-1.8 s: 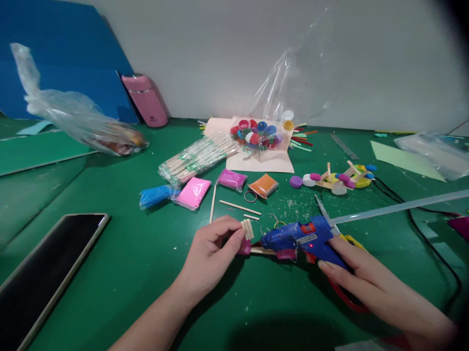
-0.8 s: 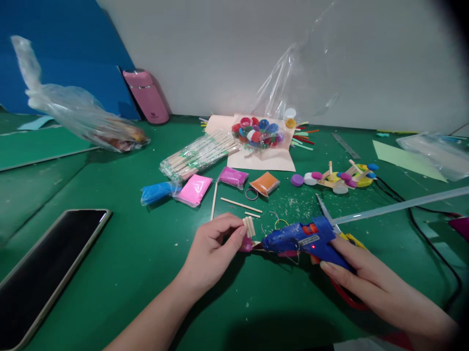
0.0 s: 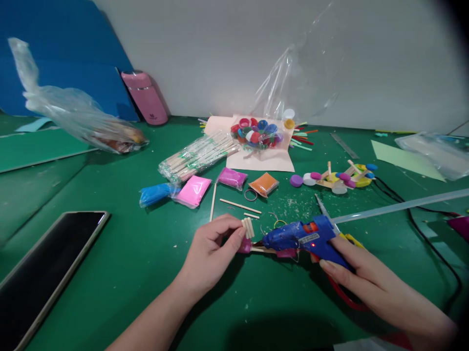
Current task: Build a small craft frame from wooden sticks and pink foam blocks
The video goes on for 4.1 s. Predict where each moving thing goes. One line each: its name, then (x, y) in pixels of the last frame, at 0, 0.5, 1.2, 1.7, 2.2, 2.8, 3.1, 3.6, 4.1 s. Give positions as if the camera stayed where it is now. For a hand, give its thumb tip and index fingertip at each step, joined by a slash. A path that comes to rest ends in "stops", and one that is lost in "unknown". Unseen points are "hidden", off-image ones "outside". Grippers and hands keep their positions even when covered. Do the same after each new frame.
blue hot glue gun: (311, 236) (312, 237) (355, 200) (348, 209) (352, 212) stops
small panel of short wooden sticks: (248, 228) (248, 229) (248, 228) (246, 230) (258, 241) (260, 245) (261, 248) (251, 248) hidden
left hand: (247, 229)/(252, 242) (246, 228)/(251, 242) (248, 229)/(252, 244) (245, 234)/(251, 246) (257, 250)/(262, 249) (254, 250)/(256, 247) (249, 262)/(246, 232) (245, 258)/(251, 233) (244, 253)/(254, 242)
right hand: (323, 261)/(307, 238) (323, 263)/(310, 240) (356, 223)/(349, 214) (363, 224)/(363, 217) (279, 240)/(266, 229) (263, 242)/(255, 246) (267, 242)/(261, 246) (258, 248)/(252, 252) (258, 247)/(252, 253)

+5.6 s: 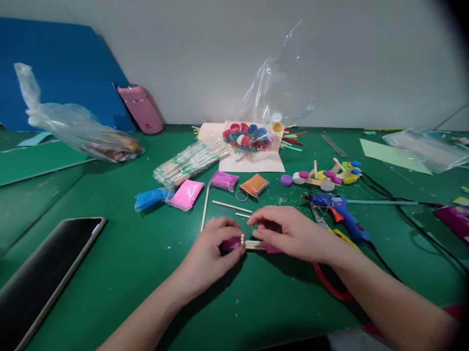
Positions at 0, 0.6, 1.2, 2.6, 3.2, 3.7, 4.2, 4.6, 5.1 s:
left hand: (242, 245)/(250, 245) (244, 245)/(248, 249) (236, 253)/(248, 236) (240, 252)/(247, 244) (241, 252)/(246, 247) (240, 253)/(246, 245) (244, 250)/(250, 242) (244, 248)/(248, 247) (244, 249)/(251, 244)
right hand: (256, 236)/(248, 234) (258, 270)/(249, 240) (245, 247)/(235, 230) (247, 246)/(237, 241) stops

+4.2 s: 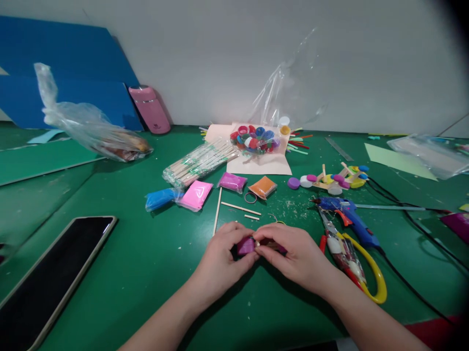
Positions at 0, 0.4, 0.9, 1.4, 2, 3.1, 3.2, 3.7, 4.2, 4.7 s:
right hand: (261, 249)/(251, 245) (262, 248)/(252, 243) (262, 250)/(252, 244) (278, 247)/(268, 227) (275, 262)/(264, 237) (258, 246)/(247, 244) (258, 246)/(247, 245) (258, 247)/(250, 248) stops

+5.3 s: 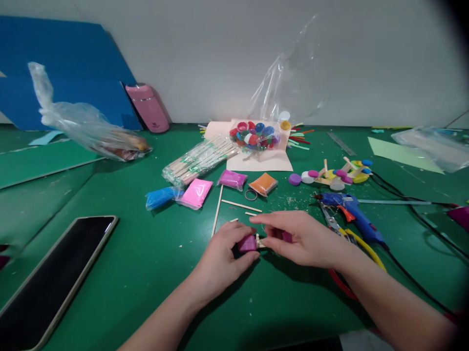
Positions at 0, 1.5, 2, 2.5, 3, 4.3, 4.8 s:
left hand: (257, 252)/(260, 239) (252, 243)/(260, 232) (249, 242)/(261, 235) (255, 244)/(262, 240) (254, 245)/(261, 243) (255, 242)/(261, 232) (255, 239)/(265, 232)
right hand: (266, 242)/(249, 225) (280, 245)/(272, 231) (260, 244)/(259, 243) (256, 244)/(249, 233) (255, 245)/(248, 236) (265, 243)/(260, 244) (265, 242)/(261, 242)

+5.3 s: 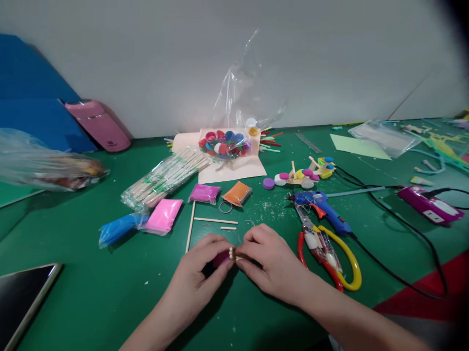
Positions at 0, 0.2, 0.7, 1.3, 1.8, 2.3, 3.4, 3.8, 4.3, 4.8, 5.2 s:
left hand: (230, 259)/(239, 257) (231, 258)/(239, 257) (231, 258)/(239, 259) (231, 259)/(240, 257) (230, 262)/(238, 259) (229, 264)/(237, 251) (229, 264)/(235, 254) (230, 262)/(237, 259) (230, 266)/(236, 253) (205, 222)/(212, 224) (204, 217)/(204, 225)
right hand: (240, 261)/(237, 261) (239, 262)/(237, 261) (239, 262)/(236, 261) (239, 261)/(237, 262) (242, 265)/(236, 264) (254, 258)/(241, 254) (252, 280)/(247, 246) (251, 277)/(250, 246) (255, 280)/(250, 247) (288, 253)/(283, 232) (294, 255)/(289, 234)

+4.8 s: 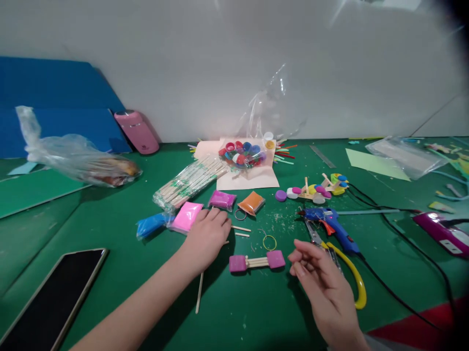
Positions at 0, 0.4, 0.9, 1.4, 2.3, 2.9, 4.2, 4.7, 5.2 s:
small panel of short wooden sticks: (247, 261) (247, 261) (247, 261) (247, 262) (245, 253) (243, 253) stops
stick frame with pink foam blocks: (257, 262) (257, 262) (257, 262) (256, 262) (254, 267) (246, 271) stops
medium-length wooden stick: (237, 228) (236, 221) (242, 305) (246, 291) (231, 261) (228, 248) (251, 303) (255, 305) (255, 305)
left hand: (225, 227)/(230, 229) (225, 222)/(224, 229) (246, 295)/(244, 314) (252, 284)/(250, 293) (234, 258)/(235, 266) (233, 247)/(235, 251) (257, 296)/(255, 275) (258, 298)/(253, 282) (259, 296)/(254, 282)
right hand: (299, 265)/(296, 245) (304, 267)/(300, 247) (273, 254)/(262, 243) (266, 253)/(253, 245) (273, 287)/(264, 256) (251, 315)/(251, 261) (242, 255)/(239, 261) (240, 255)/(242, 261) (239, 255)/(243, 262)

